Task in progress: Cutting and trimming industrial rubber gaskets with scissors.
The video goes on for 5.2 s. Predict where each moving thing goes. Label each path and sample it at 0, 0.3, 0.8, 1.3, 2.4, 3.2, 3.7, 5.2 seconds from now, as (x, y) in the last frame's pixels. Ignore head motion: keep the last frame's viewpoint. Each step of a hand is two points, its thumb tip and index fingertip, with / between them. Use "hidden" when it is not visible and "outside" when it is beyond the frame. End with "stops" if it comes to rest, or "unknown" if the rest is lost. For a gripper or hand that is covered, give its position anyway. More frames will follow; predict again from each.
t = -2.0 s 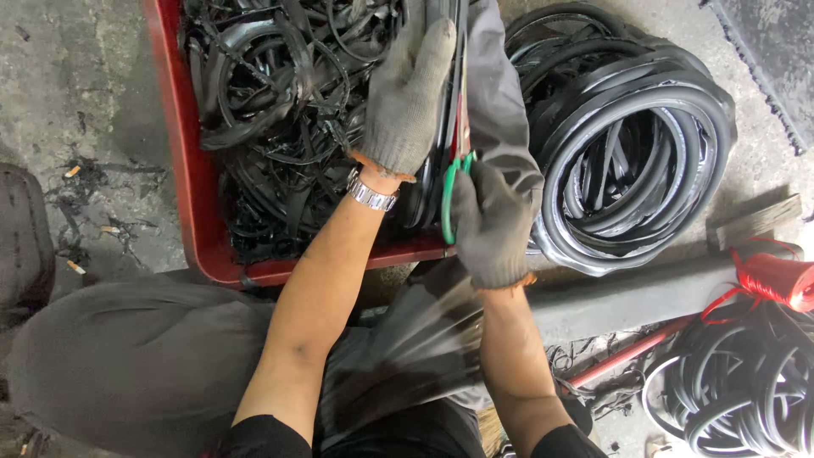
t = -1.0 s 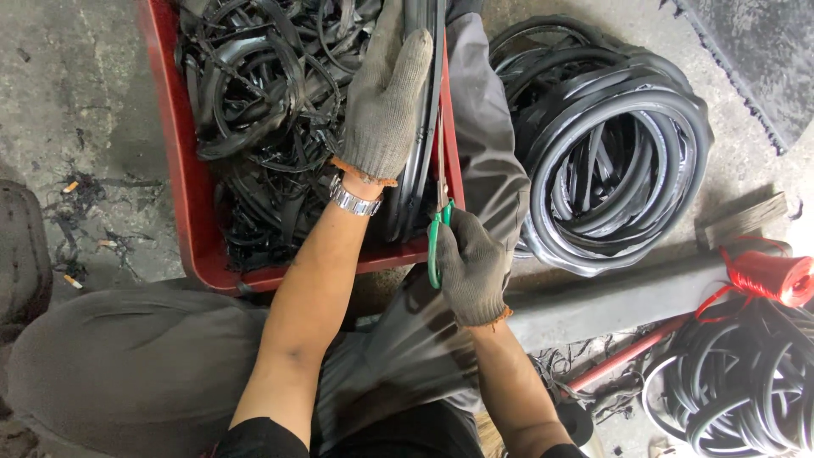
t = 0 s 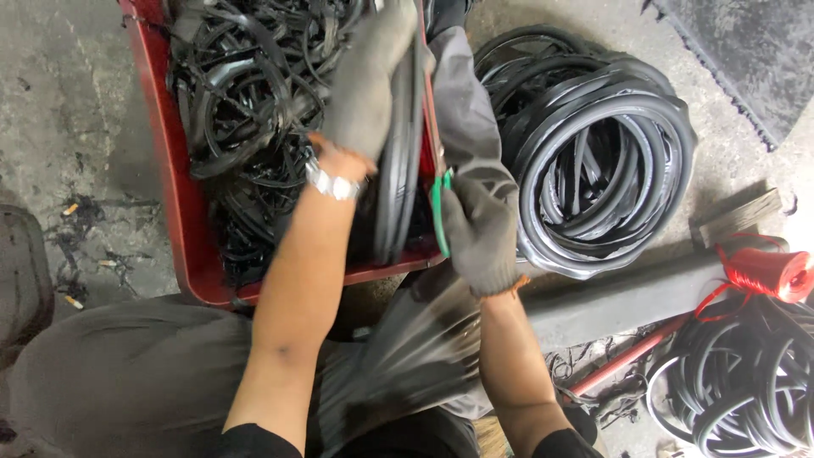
green-handled scissors: (440, 172) (454, 190) (443, 202) (421, 204) (438, 117) (463, 213) (480, 189) (468, 200)
black rubber gasket ring: (403, 127) (431, 117) (421, 98) (395, 113) (408, 104) (463, 94) (483, 93) (453, 106)
left hand: (398, 12)/(422, 42) outside (422, 27)/outside (370, 41)/(363, 2) (391, 50)/(406, 17) (442, 19)/(479, 37) (462, 55)/(495, 63) (436, 54)/(474, 62)
right hand: (445, 189)/(449, 182) (456, 212)/(452, 207) (442, 228)/(435, 213) (421, 228)/(431, 211) (443, 139)/(445, 138) (456, 227)/(473, 215) (459, 215)/(490, 203) (451, 222)/(477, 225)

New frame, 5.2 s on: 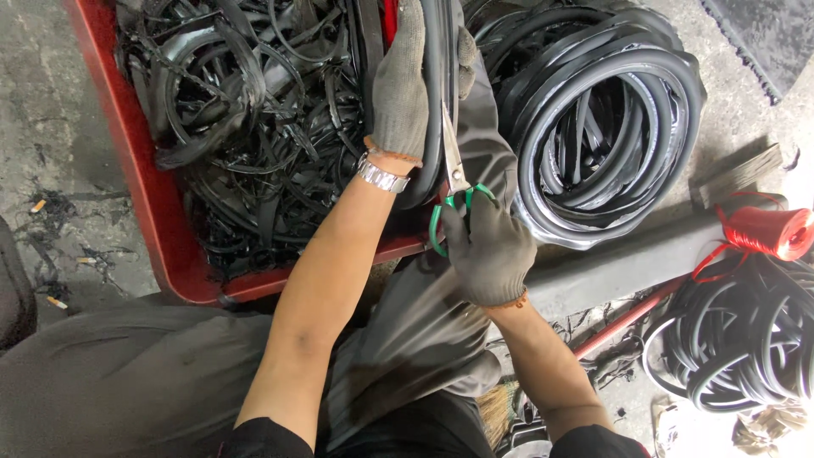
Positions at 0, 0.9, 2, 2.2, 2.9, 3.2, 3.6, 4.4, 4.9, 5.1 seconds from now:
green-handled scissors: (457, 179) (408, 202) (406, 88) (424, 60) (467, 152) (445, 181) (409, 184) (407, 150) (409, 89) (438, 86)
black rubber gasket ring: (436, 76) (366, 97) (369, 97) (381, 89) (459, 70) (425, 71) (385, 79) (379, 75) (383, 72) (404, 74)
left hand: (414, 15)/(458, 24) (339, 62)/(318, 7) (347, 69)/(342, 15) (356, 72)/(364, 22) outside (416, 17)/outside (366, 22)/outside (361, 22)/outside (363, 19)/outside (377, 26)/outside
right hand: (440, 205)/(467, 206) (411, 232)/(417, 218) (410, 113)/(424, 125) (434, 83)/(435, 87) (472, 174)/(459, 178) (445, 204)/(437, 192) (410, 214)/(416, 199) (401, 180)/(416, 177) (404, 120)/(430, 137) (439, 113)/(446, 117)

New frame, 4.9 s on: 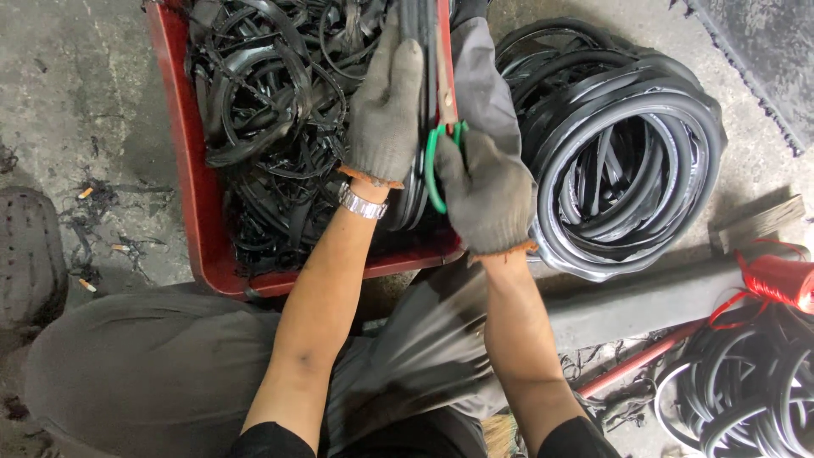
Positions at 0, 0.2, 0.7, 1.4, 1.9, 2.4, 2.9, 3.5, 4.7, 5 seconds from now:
green-handled scissors: (446, 112) (474, 111) (466, 202) (468, 205) (442, 218) (443, 204) (436, 193) (442, 175) (447, 207) (455, 185)
black rubber gasket ring: (424, 95) (443, 98) (426, 127) (451, 119) (423, 113) (425, 115) (419, 115) (425, 109) (433, 118) (437, 117)
left hand: (411, 49)/(398, 11) (424, 56)/(436, 33) outside/(459, 13) (475, 6)/(472, 15) (415, 14)/outside (418, 25)/outside (406, 27)/(410, 6) (419, 36)/(417, 4) (429, 57)/(435, 22) (437, 62)/(422, 27)
right hand: (440, 140)/(462, 157) (473, 135)/(478, 139) (465, 224)/(464, 218) (463, 233)/(459, 216) (441, 244)/(453, 228) (440, 231)/(451, 219) (435, 221)/(441, 211) (440, 201)/(446, 193) (446, 232)/(451, 224) (451, 210)/(458, 215)

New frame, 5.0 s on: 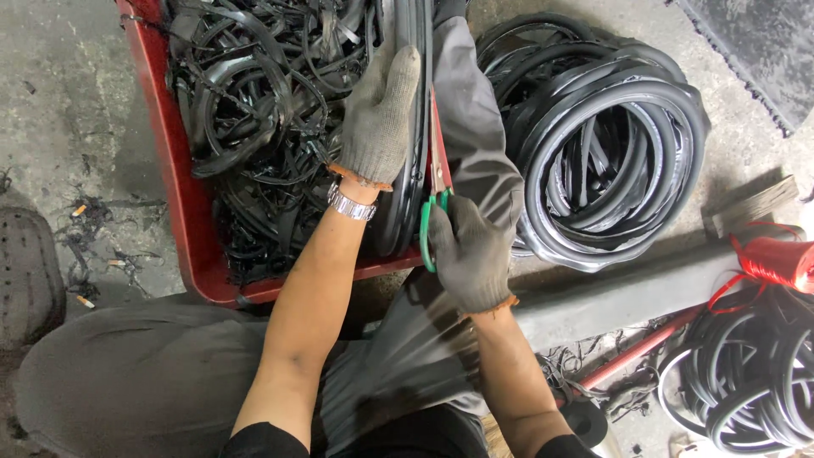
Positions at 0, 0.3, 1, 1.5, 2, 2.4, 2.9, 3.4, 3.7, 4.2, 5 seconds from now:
green-handled scissors: (438, 182) (437, 152) (474, 129) (476, 187) (445, 205) (405, 210) (401, 199) (413, 154) (410, 116) (450, 181) (453, 201)
black rubber gasket ring: (416, 114) (410, 114) (423, 114) (458, 125) (413, 118) (372, 120) (377, 115) (390, 114) (390, 113) (425, 130) (419, 103)
left hand: (411, 60)/(396, 26) (405, 65)/(403, 44) (385, 24)/(412, 66) (473, 15)/(490, 10) (413, 61)/(397, 12) (349, 57)/(337, 16) (359, 60)/(345, 16) (380, 72)/(360, 32) (377, 71)/(361, 31) (406, 9)/(406, 31) (407, 43)/outside
right hand: (434, 207)/(442, 212) (435, 177)/(448, 196) (475, 145)/(464, 154) (472, 200)/(455, 204) (445, 228)/(441, 223) (408, 235)/(412, 226) (401, 224)/(412, 218) (415, 182)/(428, 180) (418, 142)/(431, 160) (455, 186)/(451, 183) (453, 224)/(440, 214)

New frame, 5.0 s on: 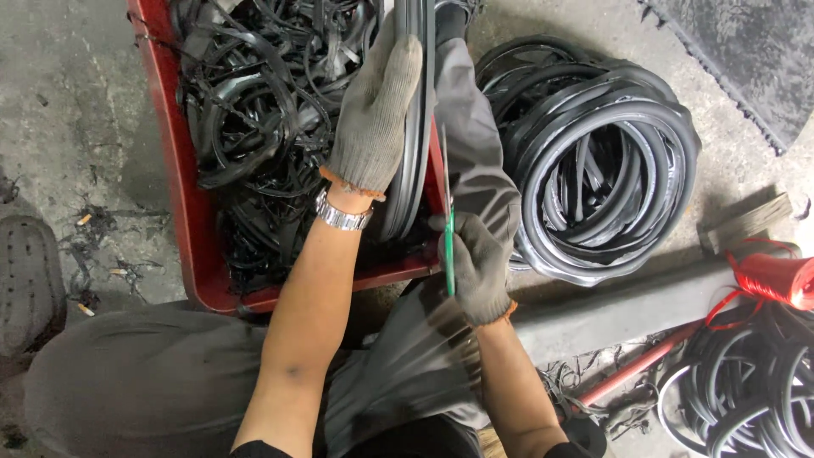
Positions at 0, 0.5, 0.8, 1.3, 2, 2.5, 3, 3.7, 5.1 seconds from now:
green-handled scissors: (449, 209) (415, 215) (412, 196) (419, 161) (393, 216) (388, 264) (388, 264) (389, 208) (471, 221)
black rubber gasket ring: (417, 114) (398, 112) (394, 110) (340, 105) (287, 199) (391, 145) (487, 128) (284, 223) (407, 100)
left hand: (406, 58)/(408, 9) (386, 62)/(374, 17) (377, 59)/(368, 21) (343, 20)/outside (298, 66)/(271, 5) (241, 124)/(218, 25) (279, 42)/(320, 70) (245, 80)/(328, 107) (386, 36)/(427, 33)
right hand: (451, 233)/(438, 223) (414, 242)/(424, 236) (415, 224)/(425, 216) (413, 183)/(426, 195) (401, 152)/(410, 130) (506, 102)/(488, 90) (595, 156)/(566, 159) (416, 158)/(415, 156) (474, 242)/(472, 234)

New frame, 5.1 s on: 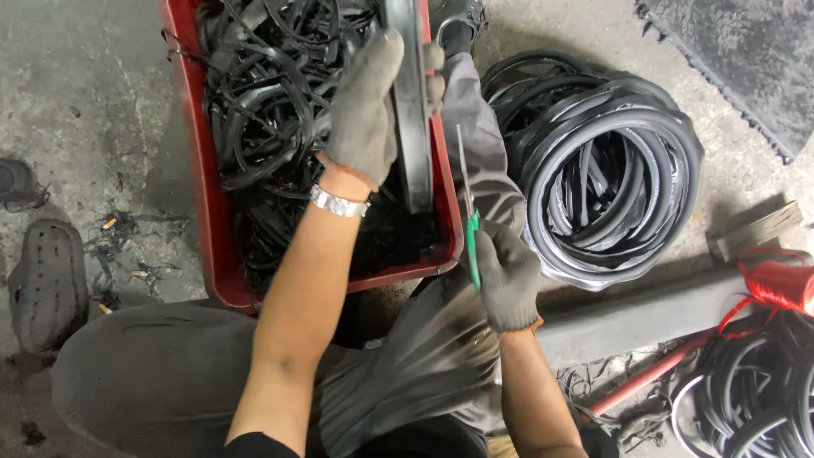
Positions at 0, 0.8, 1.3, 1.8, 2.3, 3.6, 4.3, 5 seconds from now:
green-handled scissors: (469, 207) (467, 236) (463, 237) (457, 225) (454, 211) (452, 218) (446, 186) (446, 201)
black rubber gasket ring: (410, 95) (438, 127) (437, 133) (434, 134) (430, 129) (430, 131) (425, 123) (410, 139)
left hand: (390, 38)/(426, 36) (425, 97)/(438, 83) (423, 104)/(440, 94) (423, 107)/(443, 103) (413, 114)/(436, 95) (409, 116)/(442, 133) (408, 118)/(439, 129) (382, 63)/(422, 77)
right hand: (475, 235)/(473, 229) (462, 270)/(482, 251) (456, 268)/(482, 250) (448, 256)/(474, 240) (448, 245)/(473, 228) (444, 249)/(469, 229) (440, 220)/(460, 210) (444, 233)/(466, 217)

